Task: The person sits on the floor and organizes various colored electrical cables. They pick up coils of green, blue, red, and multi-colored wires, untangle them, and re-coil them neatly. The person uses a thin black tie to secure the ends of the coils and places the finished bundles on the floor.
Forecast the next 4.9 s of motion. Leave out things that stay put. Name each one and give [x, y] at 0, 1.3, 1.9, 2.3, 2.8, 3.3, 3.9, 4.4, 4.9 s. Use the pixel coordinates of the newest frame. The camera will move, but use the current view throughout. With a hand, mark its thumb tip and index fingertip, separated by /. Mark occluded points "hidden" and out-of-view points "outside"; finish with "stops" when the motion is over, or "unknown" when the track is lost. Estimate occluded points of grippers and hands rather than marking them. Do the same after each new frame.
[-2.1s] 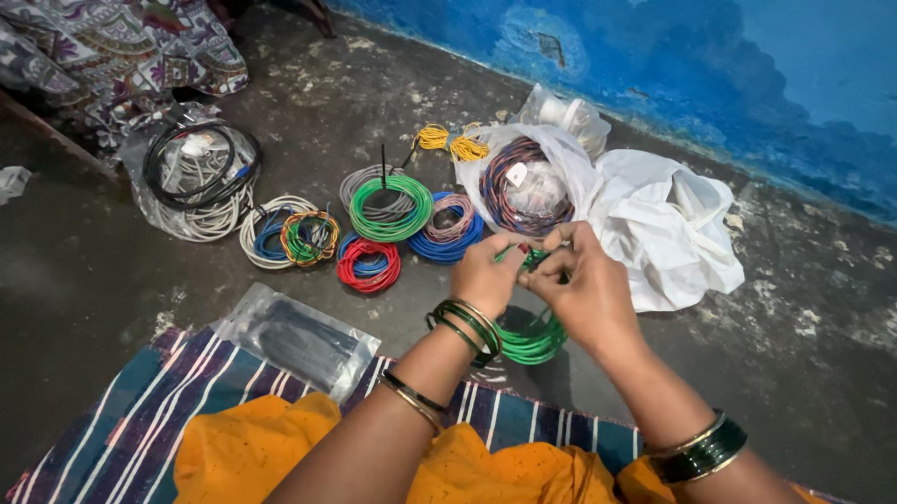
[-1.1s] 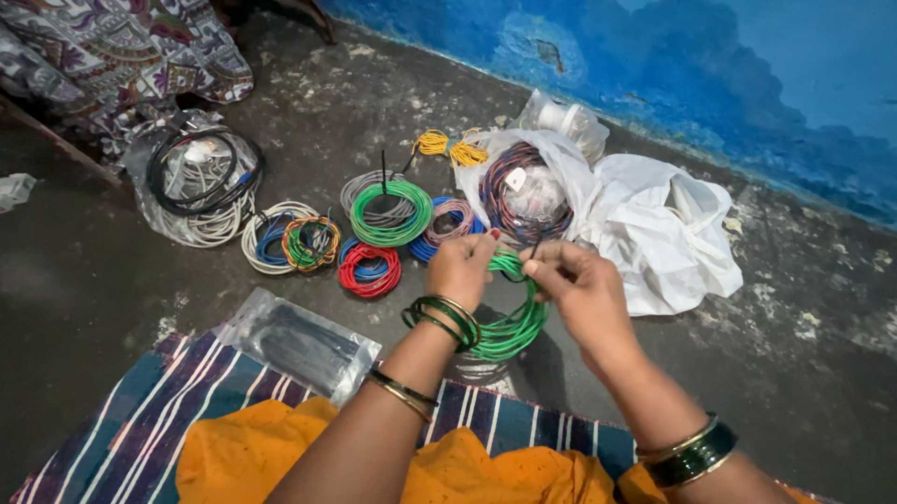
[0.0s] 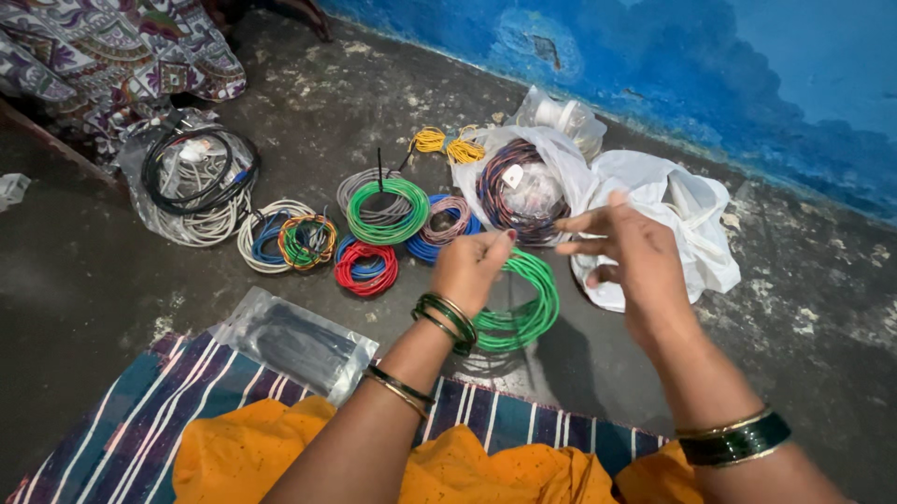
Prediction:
green wire coil: [510, 301] [533, 325] [516, 292] [516, 301] [518, 302] stops
black zip tie: [540, 248] [540, 265] [504, 294] [530, 239] [532, 244] [532, 243] [534, 245] [544, 246] [553, 261]
left hand: [512, 236]/[504, 264] [544, 263]/[540, 264] [493, 233]/[494, 244] [503, 234]/[503, 242] [518, 240]/[508, 244] [527, 248]/[511, 250] [527, 251]/[513, 253] [542, 260]/[526, 257] [543, 268]/[533, 260]
right hand: [618, 202]/[580, 231] [553, 255]/[552, 251] [523, 307]/[488, 270] [523, 250]/[516, 238] [545, 245]/[546, 235] [548, 240]/[545, 234] [552, 244]/[549, 237] [557, 249]/[555, 231] [573, 250]/[564, 246]

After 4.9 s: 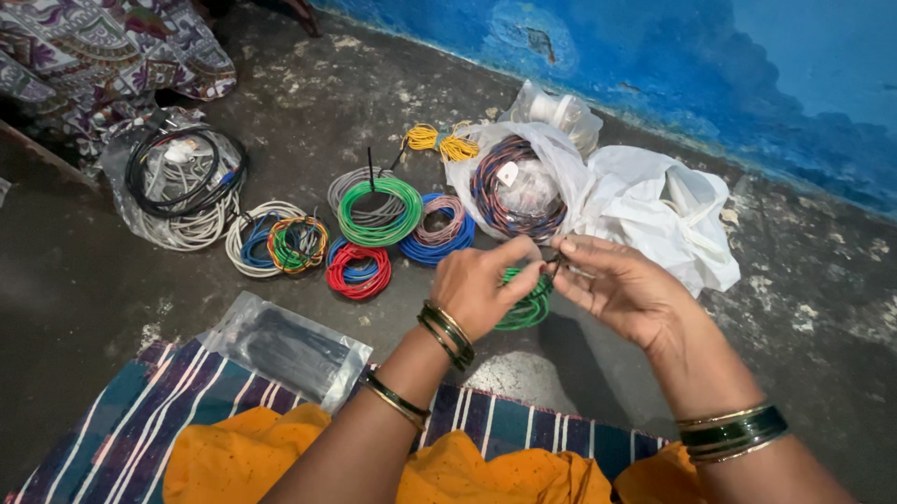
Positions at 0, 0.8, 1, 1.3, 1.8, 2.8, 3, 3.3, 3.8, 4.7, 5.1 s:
green wire coil: [519, 298] [513, 311] [491, 311] [523, 312] [522, 316] [514, 321] [502, 325] [495, 340] [539, 339] [518, 316] [506, 324]
black zip tie: [551, 262] [533, 254] [542, 255] [556, 258] [556, 266] [543, 265] [550, 268] [560, 273] [576, 280] [547, 258] [516, 264]
left hand: [541, 270]/[530, 261] [513, 242]/[515, 253] [485, 237]/[495, 242] [535, 253]/[536, 253] [545, 266]/[554, 238] [523, 254]/[516, 253] [503, 248]/[499, 248] [502, 252]/[497, 256] [561, 294]/[565, 291] [527, 277]/[532, 266] [504, 258]/[507, 252]
right hand: [571, 250]/[561, 245] [554, 233]/[559, 234] [498, 289]/[503, 283] [582, 224]/[580, 228] [574, 233]/[570, 236] [582, 219]/[577, 222] [537, 250]/[534, 250] [517, 267]/[517, 270] [593, 223]/[595, 220] [583, 218]/[559, 210] [536, 248]/[521, 244]

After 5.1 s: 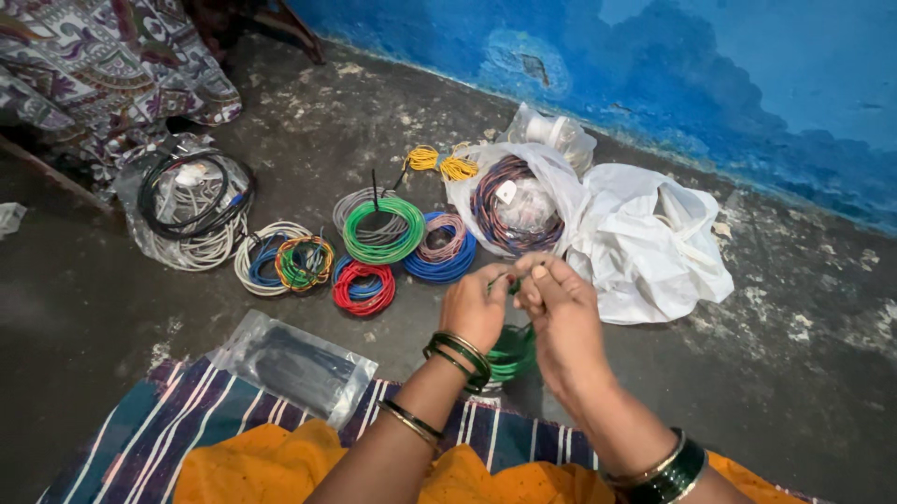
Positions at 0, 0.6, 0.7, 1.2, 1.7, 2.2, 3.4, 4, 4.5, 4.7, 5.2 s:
green wire coil: [507, 343] [509, 310] [511, 311] [515, 322] [518, 324] [512, 326] [478, 283] [453, 284] [464, 263] [440, 278] [449, 289]
black zip tie: [516, 284] [516, 276] [517, 286] [527, 267] [537, 249] [542, 248] [485, 190] [486, 220] [540, 217] [512, 233] [528, 272]
left hand: [505, 278]/[507, 272] [507, 265]/[517, 257] [504, 263]/[514, 257] [509, 272]/[507, 278] [509, 273]/[506, 276] [509, 278]/[505, 273] [433, 287]/[448, 274] [426, 246]/[421, 249] [410, 240]/[438, 247] [374, 236]/[407, 274] [400, 236]/[416, 282]
right hand: [535, 268]/[521, 265] [585, 235]/[560, 243] [560, 248]/[544, 257] [517, 294]/[517, 262] [521, 285]/[529, 271] [524, 284]/[517, 272] [506, 286]/[501, 268] [478, 306]/[478, 281] [483, 294]/[487, 274] [463, 307]/[461, 291] [482, 306]/[472, 307]

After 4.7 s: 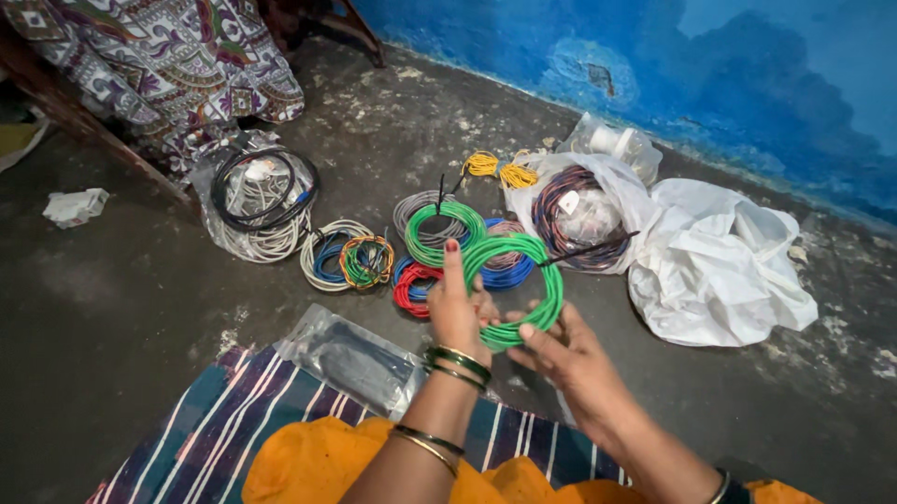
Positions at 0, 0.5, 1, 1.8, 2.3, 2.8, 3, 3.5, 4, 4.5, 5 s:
green wire coil: [510, 291] [515, 302] [520, 306] [503, 301] [481, 240] [463, 241] [465, 240] [503, 236] stops
black zip tie: [587, 249] [600, 291] [603, 279] [579, 272] [555, 215] [508, 211] [512, 199] [532, 179] hidden hidden hidden
red wire coil: [415, 288] [415, 288] [415, 288] [415, 288] [415, 288] [415, 288] [415, 288] [415, 288] [415, 288] [460, 280] [475, 288]
left hand: [444, 245]/[473, 284] [468, 246]/[481, 293] [466, 260]/[483, 306] [457, 252]/[470, 290] [419, 242]/[423, 240] [403, 253]/[413, 247] [399, 251]/[408, 246] [405, 249]/[412, 243] [371, 240]/[373, 239] [416, 243]/[415, 234] [466, 263]/[469, 260]
right hand: [533, 323]/[528, 305] [548, 322]/[534, 321] [532, 338]/[541, 306] [535, 320]/[519, 318] [510, 260]/[498, 260] [486, 251]/[477, 261] [489, 246]/[480, 251] [531, 236]/[537, 227] [446, 317]/[419, 288] [483, 274]/[469, 277] [490, 275]/[475, 272]

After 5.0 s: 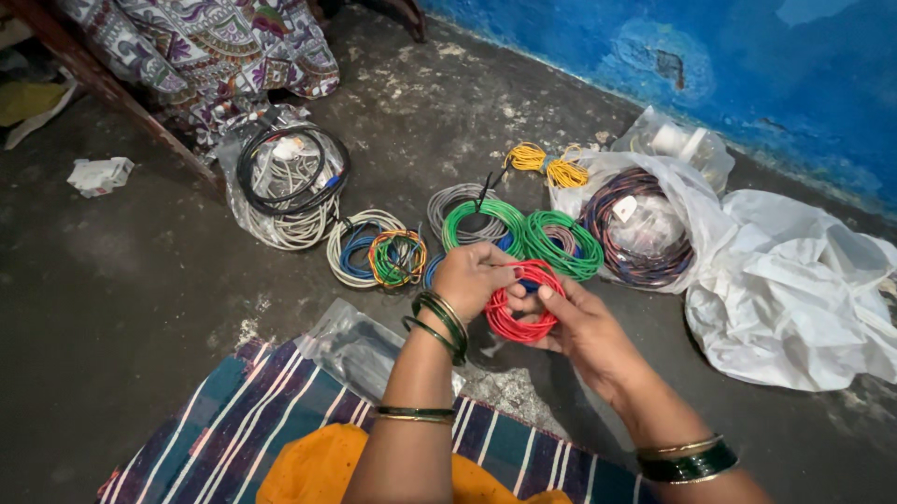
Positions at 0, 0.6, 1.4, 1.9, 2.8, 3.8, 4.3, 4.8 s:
green wire coil: [562, 245] [562, 245] [562, 245] [562, 245] [542, 253] [461, 317] stops
red wire coil: [524, 300] [529, 333] stops
small light blue wire coil: [436, 273] [456, 291] [536, 281] [488, 271] [421, 225] [489, 206] [528, 238] [570, 292]
pink wire coil: [558, 244] [558, 244] [558, 244] [558, 244] hidden [561, 246] [588, 241] [587, 291]
left hand: [514, 270]/[517, 266] [482, 346]/[468, 312] [507, 258]/[504, 247] [477, 244]/[473, 234] [438, 213]/[427, 203] [502, 243]/[493, 215] [522, 243]/[513, 220] [573, 263]/[573, 249]
right hand: [546, 288]/[526, 281] [540, 326]/[556, 297] [568, 283]/[548, 269] [551, 318]/[553, 295] [568, 282]/[571, 264] [574, 251]/[580, 247] [598, 241]/[599, 230] [596, 317]/[612, 283]

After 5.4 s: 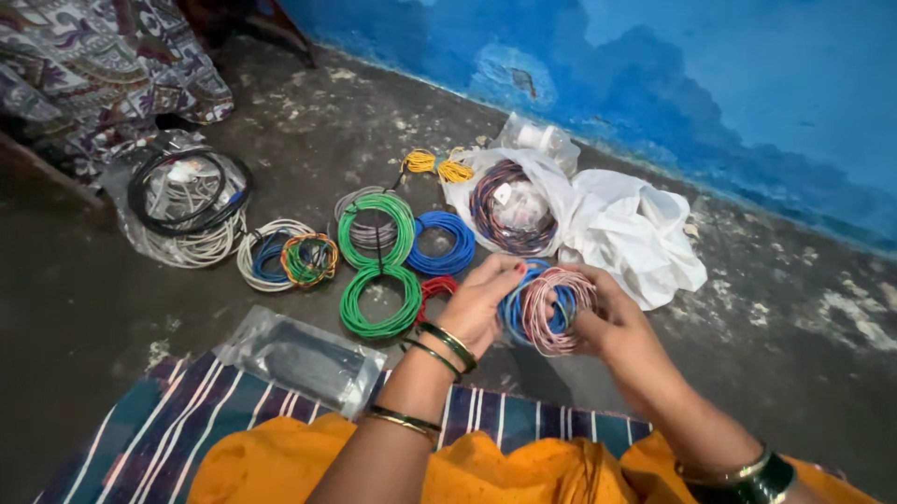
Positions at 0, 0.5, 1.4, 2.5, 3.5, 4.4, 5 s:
red wire coil: [437, 297] [437, 297] [437, 297] [437, 297] [437, 297] [452, 294] [492, 282]
small light blue wire coil: [530, 301] [500, 294] [549, 298] [547, 295] [536, 315] [559, 296] [564, 286]
pink wire coil: [556, 309] [582, 295] hidden hidden hidden [531, 336] [531, 336]
left hand: [520, 268]/[531, 266] [492, 255]/[487, 260] [532, 308]/[550, 259] [528, 274]/[519, 265] [524, 270]/[517, 279] [468, 308]/[450, 291] [481, 264]/[484, 272]
right hand: [576, 317]/[564, 275] [585, 276]/[584, 258] [566, 279]/[557, 256] [571, 278]/[562, 255] [566, 274]/[540, 291] [589, 273]/[579, 275] [597, 268]/[584, 259]

